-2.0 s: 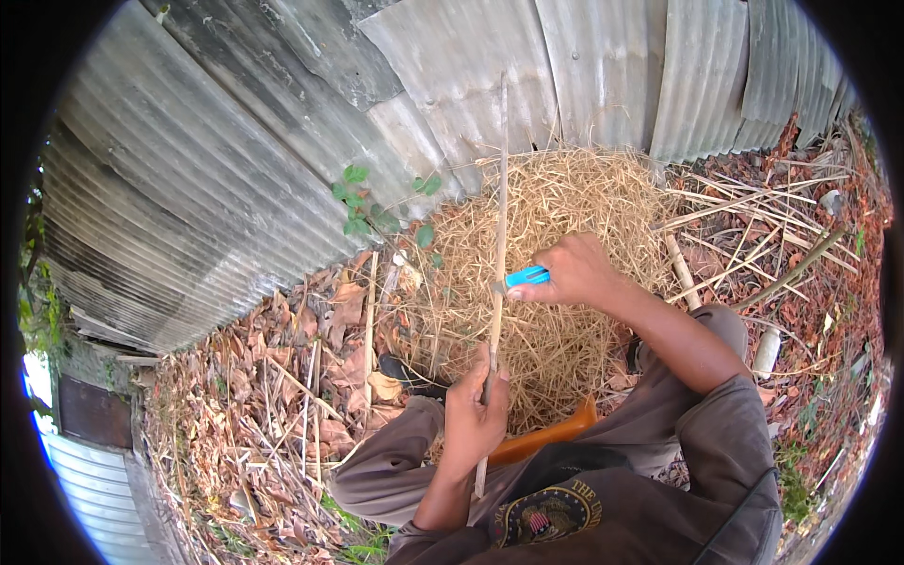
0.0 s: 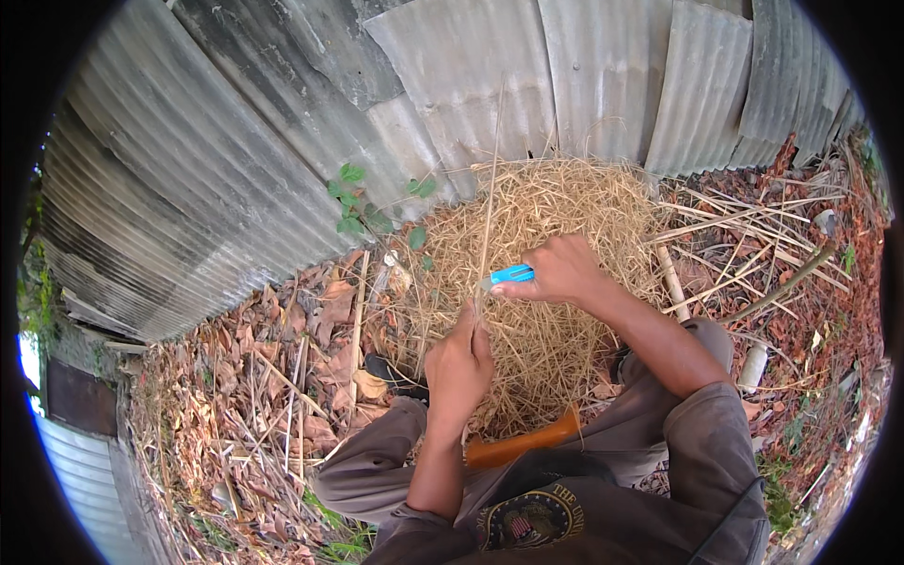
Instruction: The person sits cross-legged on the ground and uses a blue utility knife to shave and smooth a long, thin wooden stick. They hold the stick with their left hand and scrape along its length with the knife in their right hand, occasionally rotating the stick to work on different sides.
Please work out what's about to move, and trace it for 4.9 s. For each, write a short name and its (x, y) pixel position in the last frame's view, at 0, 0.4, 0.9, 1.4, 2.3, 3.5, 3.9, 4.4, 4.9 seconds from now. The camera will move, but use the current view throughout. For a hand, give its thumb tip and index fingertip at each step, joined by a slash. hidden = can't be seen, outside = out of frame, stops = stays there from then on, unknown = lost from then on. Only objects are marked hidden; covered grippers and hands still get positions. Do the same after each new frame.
long thin wooden stick: (484, 261) (493, 266) (483, 282) (510, 281) (510, 304) (497, 307) (492, 312) (499, 317) (551, 319)
blue utility knife: (513, 275) (522, 278) (524, 281) (541, 248) (541, 259) (517, 331) (515, 323) (528, 273) (628, 190)
left hand: (480, 334)/(469, 306) (488, 334)/(475, 306) (481, 376)/(467, 348) (503, 358)/(504, 335) (503, 375)/(507, 362) (493, 378)/(496, 359) (490, 390)/(499, 379) (493, 398)/(497, 384) (459, 480)/(473, 463)
right hand: (498, 299)/(544, 276) (507, 303)/(548, 281) (523, 273)/(566, 276) (516, 282)/(564, 276) (524, 269)/(568, 278) (501, 349)/(546, 333) (502, 329)/(552, 322) (515, 288)/(557, 276) (621, 176)/(653, 192)

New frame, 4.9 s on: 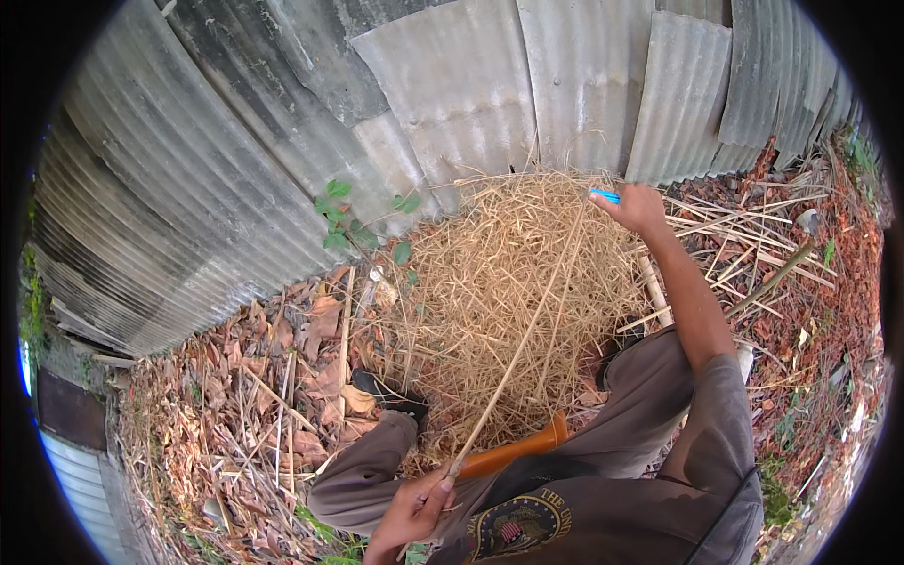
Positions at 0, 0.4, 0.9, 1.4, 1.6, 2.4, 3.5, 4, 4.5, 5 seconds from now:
long thin wooden stick: (533, 325) (461, 318) (463, 302) (465, 302) (499, 320) (498, 334) (458, 305) (499, 337) (451, 317) (477, 334)
blue utility knife: (606, 196) (606, 187) (490, 320) (491, 319) (538, 216) (533, 237) (487, 342) (527, 214) (481, 341) (511, 240)
left hand: (449, 485)/(463, 467) (438, 439)/(455, 426) (468, 372)/(468, 354) (471, 380)/(461, 359) (487, 412)/(483, 389) (493, 438)/(488, 414) (457, 381)/(475, 384) (486, 410)/(494, 387) (455, 388)/(460, 368) (470, 398)/(481, 400)
right hand: (599, 183)/(631, 197) (586, 186)/(616, 215) (476, 330)/(523, 313) (481, 317)/(526, 303) (513, 239)/(556, 255) (520, 248)/(556, 260) (477, 371)/(517, 333) (502, 233)/(547, 250) (471, 370)/(510, 334) (483, 271)/(533, 272)

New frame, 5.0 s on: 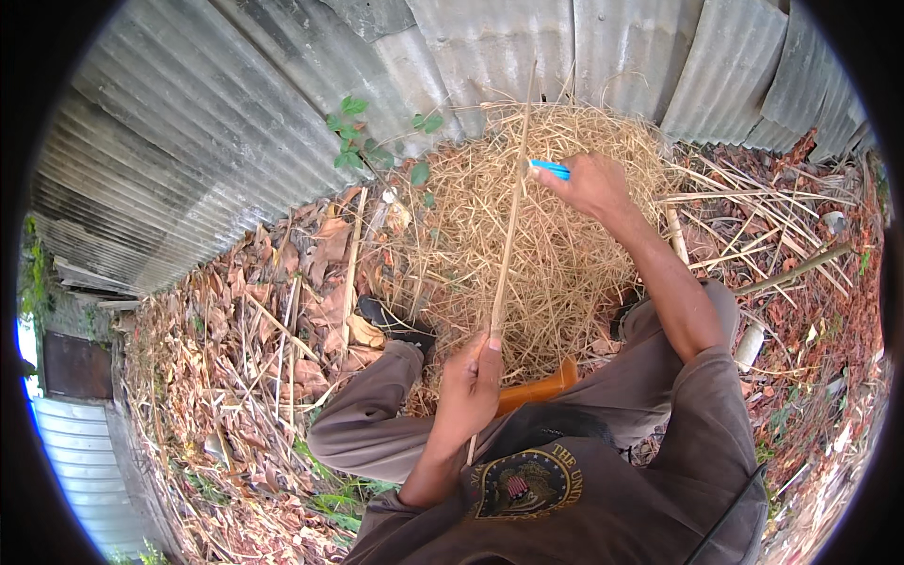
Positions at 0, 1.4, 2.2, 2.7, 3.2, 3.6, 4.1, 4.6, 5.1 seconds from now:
long thin wooden stick: (506, 266) (525, 271) (490, 236) (477, 223) (485, 215) (485, 220) (386, 215) (471, 223) (505, 244)
blue utility knife: (551, 169) (577, 157) (523, 254) (515, 303) (534, 324) (546, 323) (555, 231) (503, 257) (543, 181)
left hand: (491, 336)/(502, 339) (487, 415)/(488, 383) (467, 308)/(500, 298) (459, 278)/(497, 270) (495, 259)/(504, 246) (492, 248)/(498, 237) (398, 284)/(411, 266) (469, 321)/(464, 294) (491, 355)/(483, 324)
right hand: (518, 197)/(568, 208) (561, 157)/(602, 168) (508, 263)/(546, 260) (497, 320)/(496, 302) (509, 315)/(519, 313) (518, 313)/(529, 312) (541, 249)/(579, 248) (482, 278)/(533, 255) (515, 209)/(565, 214)

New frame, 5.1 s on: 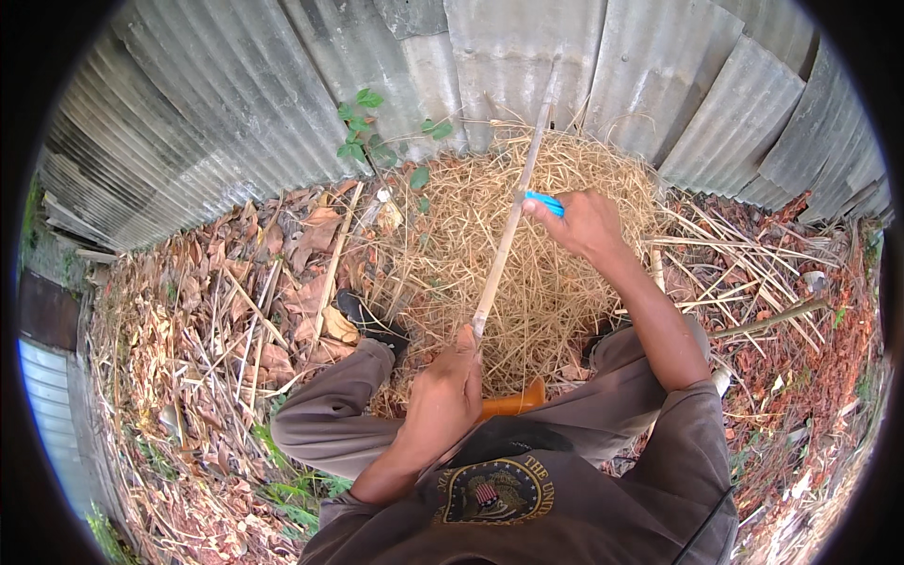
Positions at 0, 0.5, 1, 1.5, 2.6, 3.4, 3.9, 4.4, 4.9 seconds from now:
long thin wooden stick: (501, 257) (498, 275) (483, 281) (483, 275) (508, 296) (464, 281) (477, 253) (464, 247) (491, 284)
blue utility knife: (545, 203) (543, 220) (508, 290) (503, 299) (567, 190) (514, 281) (502, 298) (493, 271) (530, 204)
left hand: (473, 362)/(469, 332) (466, 381)/(469, 363) (461, 381)/(464, 373) (464, 374)/(463, 354) (463, 422)/(465, 399) (445, 342)/(469, 356) (473, 353)/(474, 362) (469, 345)/(468, 359) (488, 389)/(483, 401)
right hand: (515, 225)/(559, 238) (512, 242)/(552, 258) (497, 286)/(539, 295) (485, 320)/(533, 306) (544, 194)/(585, 218) (498, 297)/(539, 289) (488, 326)/(531, 294) (482, 292)/(526, 261) (509, 219)/(552, 220)

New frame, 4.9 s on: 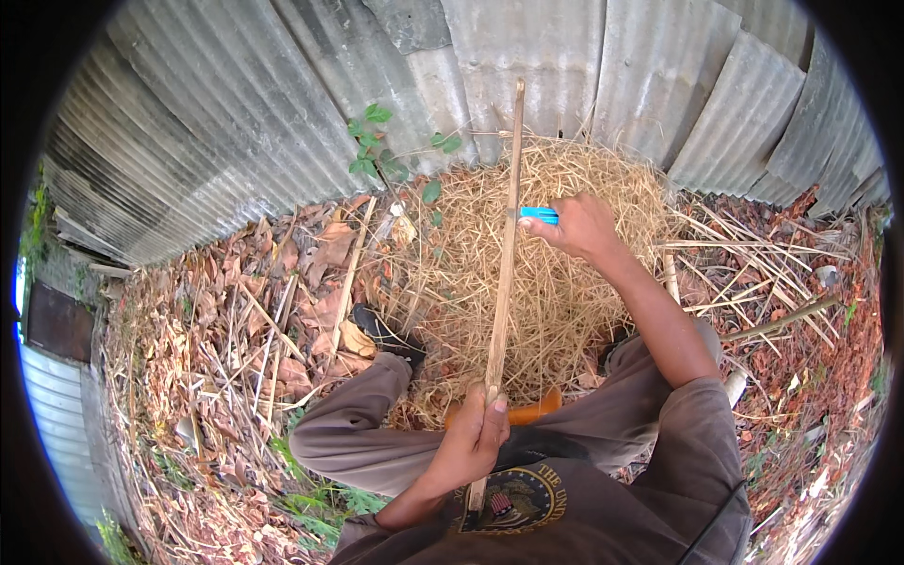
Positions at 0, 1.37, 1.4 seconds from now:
long thin wooden stick: (503, 297) (475, 273) (475, 273)
blue utility knife: (540, 215) (582, 213) (566, 233)
left hand: (502, 400)/(498, 412) (449, 386)/(458, 409) (452, 382)/(461, 404)
right hand: (519, 231)/(562, 230) (561, 218)/(599, 242) (549, 243)/(587, 256)

